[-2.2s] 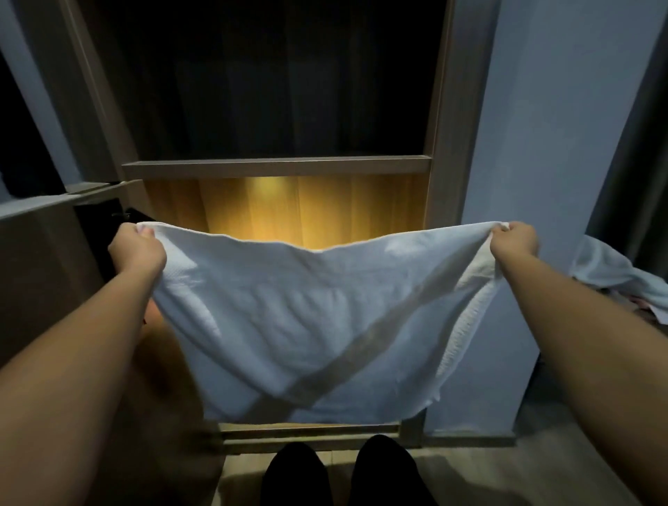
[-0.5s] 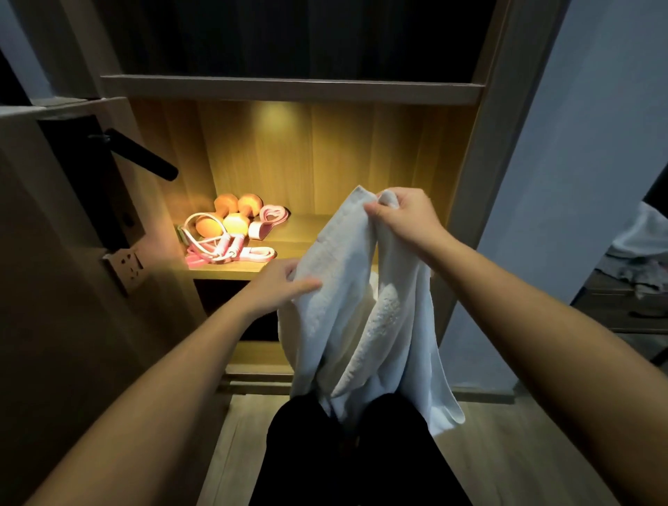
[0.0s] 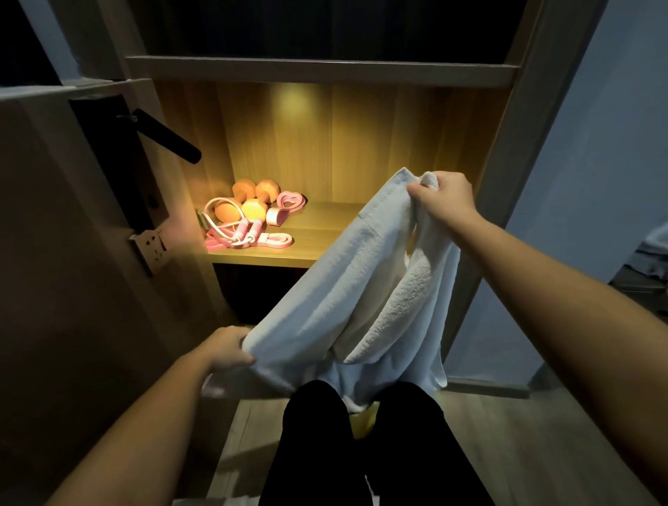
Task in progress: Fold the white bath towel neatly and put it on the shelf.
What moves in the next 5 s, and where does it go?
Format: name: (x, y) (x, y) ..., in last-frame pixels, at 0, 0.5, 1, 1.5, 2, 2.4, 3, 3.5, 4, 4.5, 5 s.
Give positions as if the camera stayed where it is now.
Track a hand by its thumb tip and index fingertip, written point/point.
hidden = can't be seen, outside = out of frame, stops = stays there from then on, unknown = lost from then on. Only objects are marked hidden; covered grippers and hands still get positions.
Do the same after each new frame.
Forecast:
white bath towel: (365, 303) (357, 314) (384, 319) (393, 316) (397, 318) (391, 304) (385, 305) (391, 308) (384, 316) (384, 320) (383, 329)
left hand: (254, 361)/(255, 351) (214, 388)/(213, 389) (305, 250)/(305, 234) (361, 222)/(362, 231) (402, 239)/(404, 240) (370, 191)/(370, 196) (344, 178)/(343, 181) (347, 173)/(346, 173) (389, 227)/(390, 230) (395, 238)/(398, 243) (396, 250)/(398, 260)
right hand: (412, 179)/(411, 193) (422, 182)/(424, 192) (368, 224)/(385, 236) (382, 228)/(388, 225) (408, 229)/(409, 211) (421, 317)/(417, 305) (482, 389)/(486, 388) (513, 455)/(518, 455) (422, 250)/(419, 233) (404, 228)/(400, 237) (408, 246)/(408, 243)

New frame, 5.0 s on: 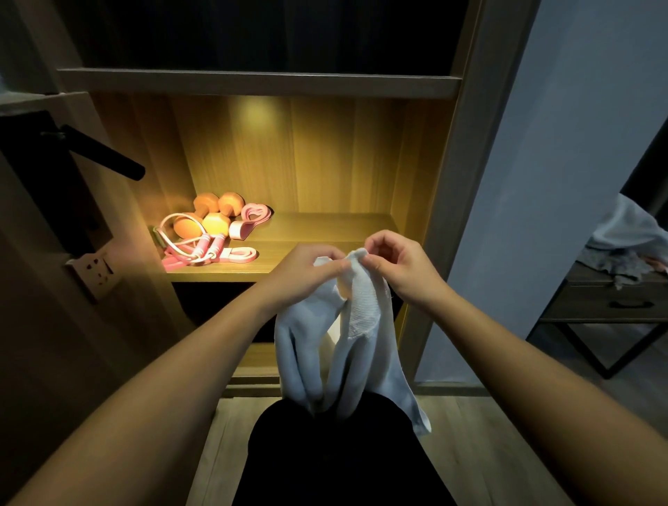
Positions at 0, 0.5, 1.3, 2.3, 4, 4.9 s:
white bath towel: (339, 344) (336, 348) (332, 347) (330, 353) (342, 415) (365, 448)
left hand: (348, 262)/(351, 273) (342, 277)/(345, 288) (257, 275)/(252, 261) (117, 144)/(128, 141) (334, 284)/(344, 280) outside
right hand: (361, 257)/(361, 254) (352, 285)/(352, 281) (410, 254)/(413, 259) (537, 104)/(528, 114) (354, 304)/(349, 299) (392, 305)/(392, 301)

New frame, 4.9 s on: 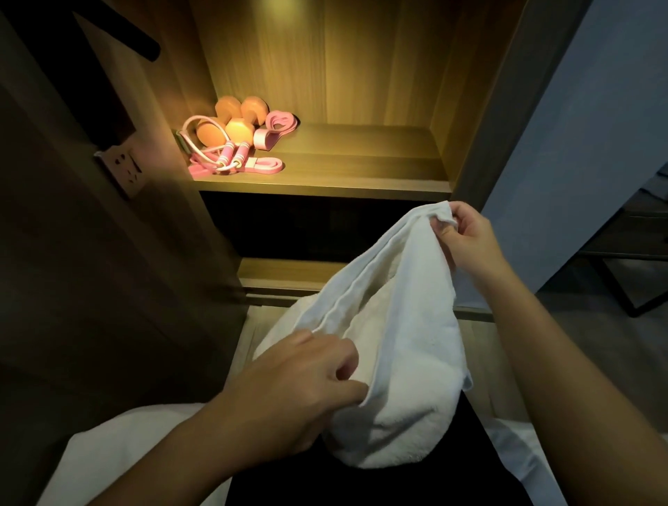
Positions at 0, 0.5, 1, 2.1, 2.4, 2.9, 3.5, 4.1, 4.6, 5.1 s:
white bath towel: (391, 339) (382, 342) (375, 326) (399, 92) (392, 114) (403, 153) (401, 161) (402, 162) (418, 162) (438, 140)
left hand: (361, 411)/(354, 412) (329, 363)/(340, 342) (295, 301)/(287, 310) outside outside (288, 55)/(285, 48) (292, 49)/(286, 26) (280, 76)/(276, 25) (287, 60)/(304, 27) (286, 89)/(310, 49)
right hand: (429, 212)/(429, 208) (430, 219)/(430, 212) (445, 203)/(443, 196) outside outside outside outside outside outside outside

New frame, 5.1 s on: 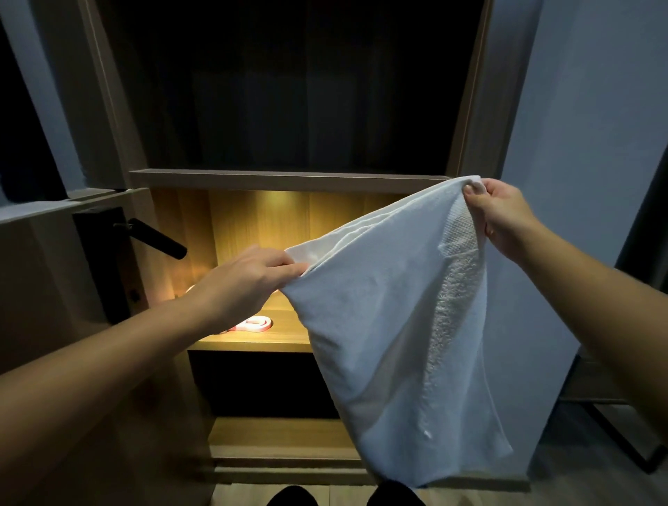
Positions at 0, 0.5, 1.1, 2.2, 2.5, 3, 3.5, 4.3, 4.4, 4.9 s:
white bath towel: (402, 329) (418, 319) (431, 317) (382, 336) (361, 334) (361, 343) (350, 290) (347, 322) (341, 318) (346, 270)
left hand: (285, 295)/(304, 271) (289, 273)/(287, 261) (303, 276)/(307, 268) (293, 226)/(293, 228) (278, 219)/(277, 225) (268, 246)/(269, 244) (274, 164)/(277, 162) (277, 198)/(280, 210) (277, 200)/(279, 209) (276, 175)/(282, 184)
right hand: (463, 189)/(456, 192) (472, 170)/(463, 173) (472, 175)/(464, 176) (458, 207)/(465, 216) (448, 220)/(456, 229) (440, 219)/(440, 222) (453, 165)/(450, 182) (430, 203)/(427, 219) (425, 204)/(422, 222) (424, 180)/(416, 193)

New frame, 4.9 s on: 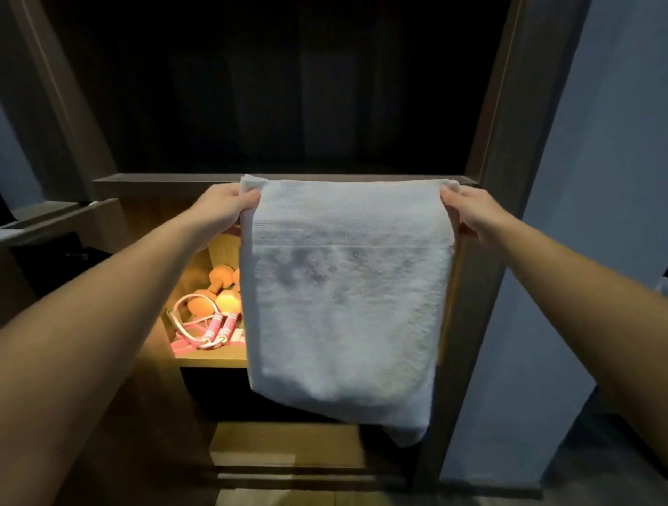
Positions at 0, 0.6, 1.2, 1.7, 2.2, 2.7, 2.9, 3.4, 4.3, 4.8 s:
white bath towel: (347, 297) (359, 373) outside hidden outside outside outside outside outside outside
left hand: (260, 187)/(268, 197) (245, 264)/(257, 262) outside unknown
right hand: (441, 187)/(431, 202) (484, 258)/(472, 262) outside unknown

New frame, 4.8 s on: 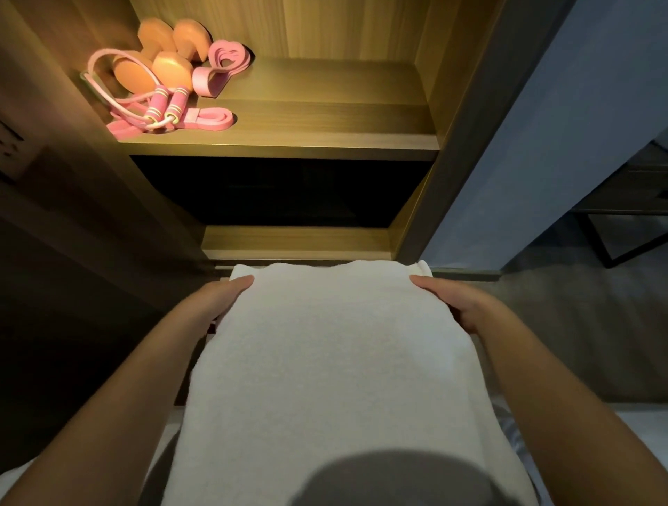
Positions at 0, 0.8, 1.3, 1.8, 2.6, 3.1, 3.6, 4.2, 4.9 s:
white bath towel: (339, 381) (337, 212) (326, 202) (341, 187) (340, 390) (338, 372) (334, 368) (333, 364) (334, 380)
left hand: (254, 277)/(241, 292) (191, 130)/(171, 89) outside/(143, 3) (69, 14)/(100, 74) (232, 261)/(219, 272) (237, 287)/(227, 306) (231, 326)/(224, 340) (233, 346)/(230, 351) (210, 404)/(193, 407)
right hand: (407, 281)/(412, 297) (489, 142)/(490, 117) (515, 42)/(495, 61) (586, 58)/(558, 91) (425, 259)/(434, 271) (427, 282)/(432, 303) (430, 322)/(432, 339) (432, 342)/(431, 355) (459, 389)/(470, 400)

